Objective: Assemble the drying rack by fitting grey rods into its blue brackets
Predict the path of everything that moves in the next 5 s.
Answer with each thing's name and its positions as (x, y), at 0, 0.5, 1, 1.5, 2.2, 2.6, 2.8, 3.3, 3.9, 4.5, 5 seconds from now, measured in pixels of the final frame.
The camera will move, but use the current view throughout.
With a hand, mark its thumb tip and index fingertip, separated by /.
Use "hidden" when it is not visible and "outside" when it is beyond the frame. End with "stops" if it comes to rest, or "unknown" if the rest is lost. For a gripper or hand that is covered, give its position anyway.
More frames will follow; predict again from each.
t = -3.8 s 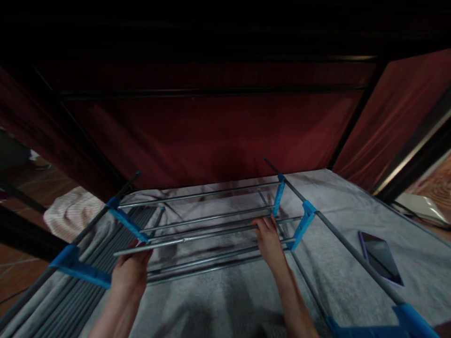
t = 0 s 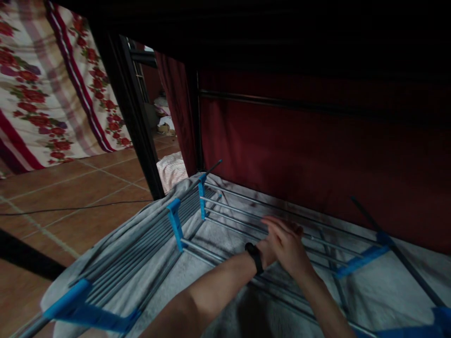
grey metal rod: (266, 223) (263, 221) (263, 220) (261, 219) (257, 219) (258, 220) (258, 220) (259, 221) (267, 208) stops
drying rack frame with blue brackets: (257, 263) (257, 263) (250, 260) (249, 259) stops
right hand: (274, 231)/(262, 219) (240, 212)/(229, 211) (240, 212)/(229, 211) (237, 211)/(229, 209) (204, 198)/(205, 199) (206, 198)/(206, 200) (206, 199)/(206, 201) (205, 200)/(207, 200) (237, 197)/(236, 196) (237, 199)/(237, 197) (234, 199)/(237, 199)

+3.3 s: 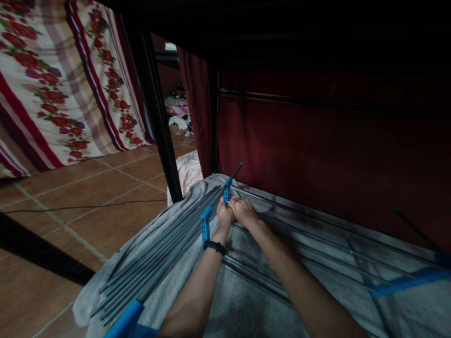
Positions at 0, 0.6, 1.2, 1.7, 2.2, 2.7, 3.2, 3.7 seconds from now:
grey metal rod: (290, 230) (299, 218) (299, 219) (298, 220) (298, 221) (297, 220) (286, 224) (282, 222)
drying rack frame with blue brackets: (271, 270) (276, 268) (276, 269) (274, 269) (274, 269) (274, 269) (289, 265) (293, 264)
left hand: (231, 207)/(231, 203) (230, 192)/(231, 188) (232, 193)/(233, 190) (232, 193)/(232, 189) (232, 193)/(233, 189) (232, 193)/(233, 189) (232, 192)/(231, 193) (232, 193)/(230, 193)
right hand: (230, 205)/(230, 205) (267, 204)/(263, 202) (267, 206)/(264, 203) (263, 206)/(264, 205) (262, 206)/(262, 205) (262, 203)/(262, 206) (265, 206)/(267, 202) (267, 204)/(266, 203)

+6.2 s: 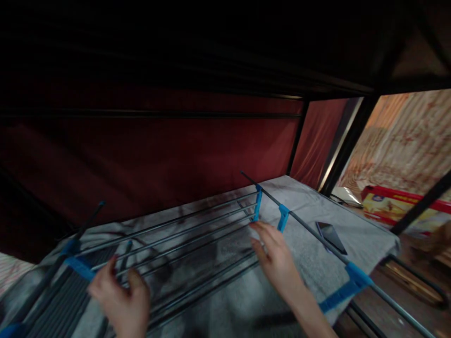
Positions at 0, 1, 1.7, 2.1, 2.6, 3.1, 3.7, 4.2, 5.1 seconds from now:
drying rack frame with blue brackets: (201, 270) (224, 266) (226, 264) (225, 264) (224, 263) (224, 261) (220, 262) (219, 272) (226, 311)
right hand: (253, 240)/(247, 226) (302, 222)/(292, 221) (305, 221)/(294, 217) (303, 221)/(290, 217) (303, 220)/(291, 218) (300, 219)/(292, 222) (296, 216)/(290, 221) (349, 237)/(328, 234) (356, 271)/(353, 273)

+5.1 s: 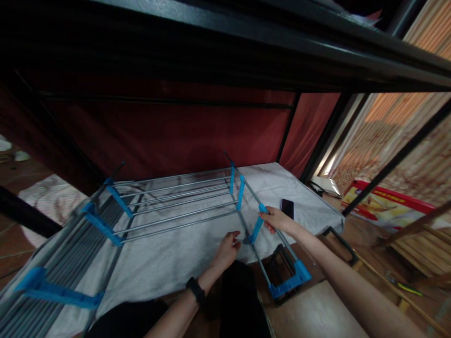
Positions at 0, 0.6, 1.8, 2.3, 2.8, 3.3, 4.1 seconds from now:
left hand: (237, 244)/(240, 234) (197, 236)/(203, 228) (193, 225)/(199, 221) stops
right hand: (260, 213)/(261, 216) (232, 233)/(231, 228) (238, 212)/(239, 211) stops

